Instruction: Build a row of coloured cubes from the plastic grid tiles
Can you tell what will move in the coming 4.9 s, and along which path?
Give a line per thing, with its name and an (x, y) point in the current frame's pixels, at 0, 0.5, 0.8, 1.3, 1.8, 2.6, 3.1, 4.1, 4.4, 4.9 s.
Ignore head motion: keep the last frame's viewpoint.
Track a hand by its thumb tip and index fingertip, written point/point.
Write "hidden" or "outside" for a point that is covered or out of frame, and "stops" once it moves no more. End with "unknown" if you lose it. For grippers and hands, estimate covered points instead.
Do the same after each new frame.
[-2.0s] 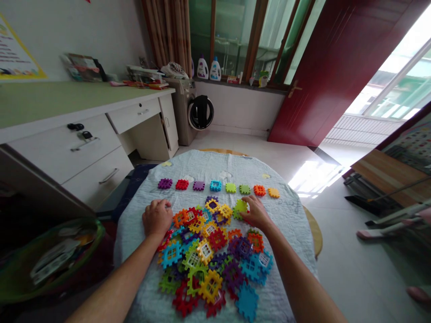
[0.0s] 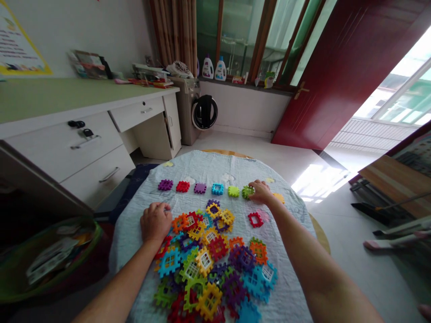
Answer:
red grid tile: (255, 219) (255, 219) (256, 219) (255, 219) (256, 221) (240, 223) (255, 220) (245, 208) (199, 192) (181, 183)
right hand: (250, 197)/(248, 187) (250, 197)/(249, 186) (253, 216)/(256, 211) (252, 222)/(254, 214) (254, 224)/(254, 214) (238, 230)/(236, 216) (251, 222)/(254, 216) (245, 214)/(244, 205) (200, 200)/(200, 189) (178, 188)/(184, 180)

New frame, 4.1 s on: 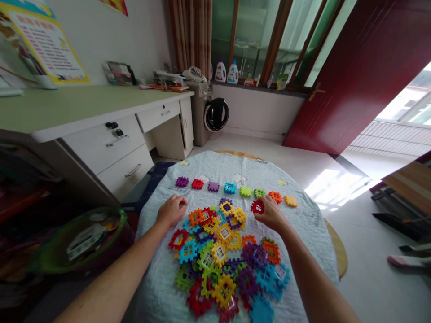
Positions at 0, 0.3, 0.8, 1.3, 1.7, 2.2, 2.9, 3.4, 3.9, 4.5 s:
red grid tile: (257, 207) (214, 190) (196, 181) stops
orange grid tile: (196, 217) (196, 217) (196, 217) (196, 217) (196, 217) (196, 217) (196, 217) (195, 217) (192, 214) (188, 211)
left hand: (183, 206)/(185, 206) (183, 207)/(184, 206) (182, 208)/(184, 206) (182, 208)/(184, 206) (182, 208)/(184, 207) (182, 208)/(184, 207) (183, 206)/(184, 206) (198, 225)/(199, 210) (200, 222)/(198, 208) (239, 247)/(242, 235)
right hand: (257, 214)/(256, 204) (214, 197)/(214, 187) (194, 185)/(198, 178) (192, 188)/(199, 180) (192, 187)/(198, 180) (200, 186)/(205, 174) (272, 225)/(273, 219) stops

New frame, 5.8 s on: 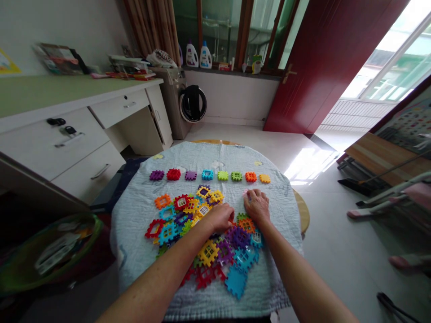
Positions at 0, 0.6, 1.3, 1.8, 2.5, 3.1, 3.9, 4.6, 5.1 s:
orange grid tile: (231, 223) (227, 210) (229, 215) (159, 197) (164, 199) (165, 198) (231, 207) (232, 207) (239, 194)
orange grid tile: (163, 201) (163, 201) (163, 201) (163, 201) (165, 202) (166, 201) (232, 209) (232, 208) (240, 196)
left hand: (230, 225)/(231, 221) (227, 214)/(231, 210) (229, 224)/(232, 209) (161, 203)/(162, 191) (164, 207)/(164, 202) (165, 205)/(164, 199) (228, 217)/(234, 195) (174, 200)/(176, 197) (170, 199)/(171, 198)
right hand: (246, 196)/(247, 195) (246, 196)/(247, 195) (247, 197)/(248, 195) (246, 197)/(248, 195) (247, 197)/(247, 195) (246, 196)/(247, 195) (247, 197)/(247, 195) (230, 215)/(230, 204) (239, 200)/(238, 191)

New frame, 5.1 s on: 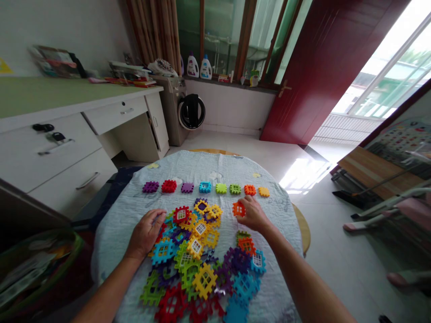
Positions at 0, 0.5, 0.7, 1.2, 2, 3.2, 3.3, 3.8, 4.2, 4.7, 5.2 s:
orange grid tile: (239, 209) (251, 186) stops
orange grid tile: (239, 211) (251, 188) (250, 189) (250, 188) hidden hidden hidden hidden hidden hidden hidden
red window grid tile: (182, 215) (182, 215) (182, 215) (182, 215) (182, 215) (176, 203) (174, 202) (169, 207) (169, 207) (171, 204) (163, 205)
red frame grid tile: (159, 233) (159, 233) (159, 233) (159, 233) (159, 233) (159, 233) (159, 233) (156, 233) (152, 224) stops
left hand: (165, 215)/(166, 213) (166, 217)/(166, 216) (166, 217)/(166, 217) (166, 218)/(166, 218) (164, 220)/(166, 219) (181, 211)/(180, 197) (179, 212)/(177, 195) (145, 246)/(160, 228) (147, 223)/(155, 220) (170, 212)/(177, 205) (161, 205)/(166, 193)
right hand: (239, 216)/(237, 206) (252, 192)/(250, 183) (251, 193)/(250, 185) (251, 192)/(250, 181) (253, 219)/(252, 215) stops

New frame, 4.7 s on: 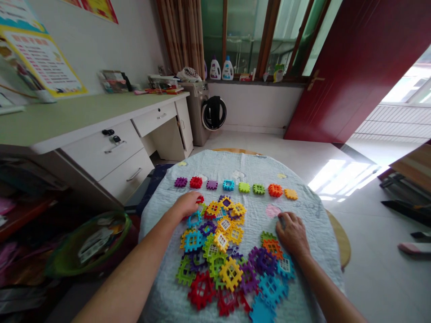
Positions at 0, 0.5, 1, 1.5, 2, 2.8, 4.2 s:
red window grid tile: (199, 199) (192, 199) (190, 195) (180, 215) (182, 214) hidden (196, 180)
left hand: (197, 206)/(203, 201) (189, 199)/(193, 188) (189, 204)/(193, 194) (178, 223)/(186, 212) (180, 219)/(183, 213) unknown

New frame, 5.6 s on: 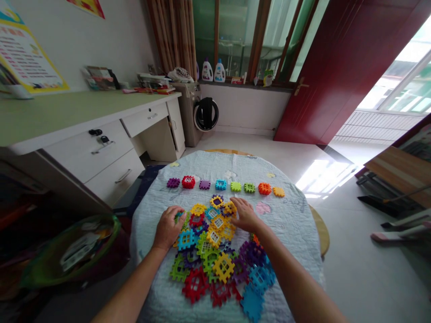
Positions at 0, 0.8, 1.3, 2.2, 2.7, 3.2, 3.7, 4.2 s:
yellow grid tile: (229, 208) (247, 214) (248, 212) (266, 214) stops
purple grid tile: hidden (247, 216) (247, 214) (245, 205) (234, 209) (227, 212) stops
yellow grid tile: (230, 215) (245, 219) (244, 218) (242, 223) (242, 223) (242, 221) (246, 216) (248, 217)
right hand: (236, 219)/(231, 200) (250, 223)/(247, 212) (248, 219)/(247, 205) (247, 206)/(242, 205) (235, 207)/(231, 202) (241, 221)/(235, 208) (248, 215)/(243, 210) (247, 220)/(248, 210)

